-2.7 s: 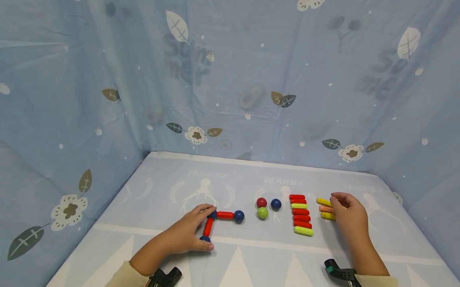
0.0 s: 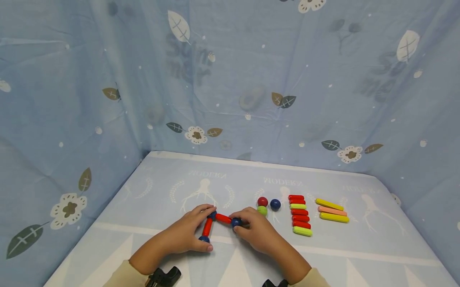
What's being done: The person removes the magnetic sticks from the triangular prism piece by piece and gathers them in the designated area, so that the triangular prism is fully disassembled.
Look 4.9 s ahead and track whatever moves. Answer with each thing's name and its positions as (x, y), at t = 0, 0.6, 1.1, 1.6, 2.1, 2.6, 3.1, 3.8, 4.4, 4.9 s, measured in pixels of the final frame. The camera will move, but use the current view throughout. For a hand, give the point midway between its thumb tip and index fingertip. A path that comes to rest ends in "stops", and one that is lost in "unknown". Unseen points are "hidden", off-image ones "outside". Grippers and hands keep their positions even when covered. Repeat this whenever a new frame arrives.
blue magnetic ball: (236, 223) (237, 227) (241, 227) (256, 215) (277, 209) (274, 213) stops
right hand: (228, 224) (227, 228) (233, 226) (251, 213) (273, 208) (271, 212) (271, 212) (265, 210) (235, 226) (222, 229)

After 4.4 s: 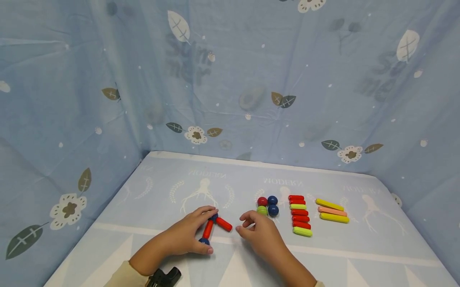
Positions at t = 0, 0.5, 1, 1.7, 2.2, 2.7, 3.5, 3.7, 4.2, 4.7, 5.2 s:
short red magnetic stick: (224, 225) (224, 225) (224, 225) (231, 225) (237, 230) (245, 237) (246, 239) (246, 240) (249, 241) (263, 242) (278, 244)
blue magnetic ball: (213, 218) (214, 218) (214, 217) (219, 218) (226, 222) (232, 231) stops
short red magnetic stick: (208, 230) (208, 229) (208, 229) (212, 231) (213, 231) (218, 233) stops
right hand: (235, 226) (222, 230) (222, 229) (231, 228) (235, 233) (245, 240) (246, 241) (245, 242) (248, 243) (264, 243) (279, 245)

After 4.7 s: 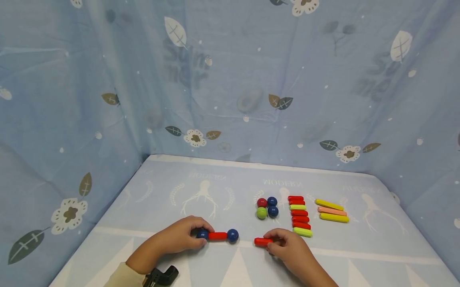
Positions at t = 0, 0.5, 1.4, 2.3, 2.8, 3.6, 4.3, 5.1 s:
short red magnetic stick: (263, 242) (278, 244) (296, 242) (305, 239) stops
right hand: (264, 244) (279, 245) (299, 243) (310, 238) (310, 238) (310, 233) (250, 240) (224, 243)

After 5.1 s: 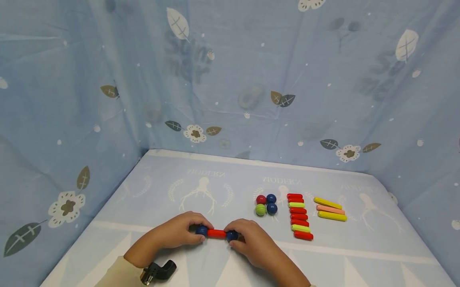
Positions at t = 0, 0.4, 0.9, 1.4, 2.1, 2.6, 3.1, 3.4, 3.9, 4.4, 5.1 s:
blue magnetic ball: (231, 235) (232, 238) (234, 239) (233, 239) (237, 238) (251, 229) (264, 222) (265, 221) (262, 220) (264, 221) (266, 220)
right hand: (223, 240) (223, 242) (224, 241) (224, 242) (227, 239) (242, 229) (258, 221) (259, 221) (260, 220) (260, 220) (249, 221)

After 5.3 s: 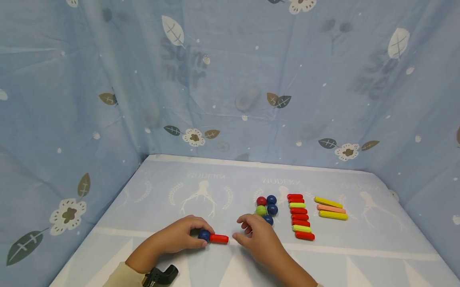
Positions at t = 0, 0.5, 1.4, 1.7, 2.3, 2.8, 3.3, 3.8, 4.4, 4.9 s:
short red magnetic stick: (219, 238) (219, 240) (219, 237) (219, 237) (219, 240) (232, 224) (263, 204) (290, 188) (295, 191) (295, 191)
right hand: (232, 231) (215, 244) (217, 238) (216, 240) (216, 241) (231, 226) (262, 204) (291, 187) (297, 191) (299, 192)

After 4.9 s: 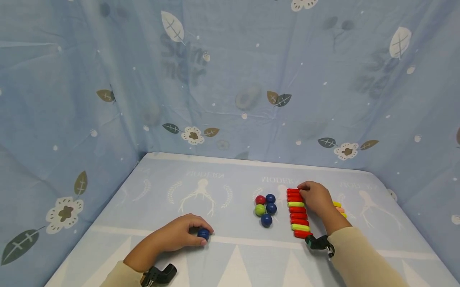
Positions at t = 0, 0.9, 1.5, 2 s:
blue magnetic ball: (203, 234) (204, 233) (233, 228) (253, 220)
left hand: (208, 238) (206, 235) (234, 231) (252, 222)
right hand: (298, 191) (276, 224) (267, 244) (267, 244)

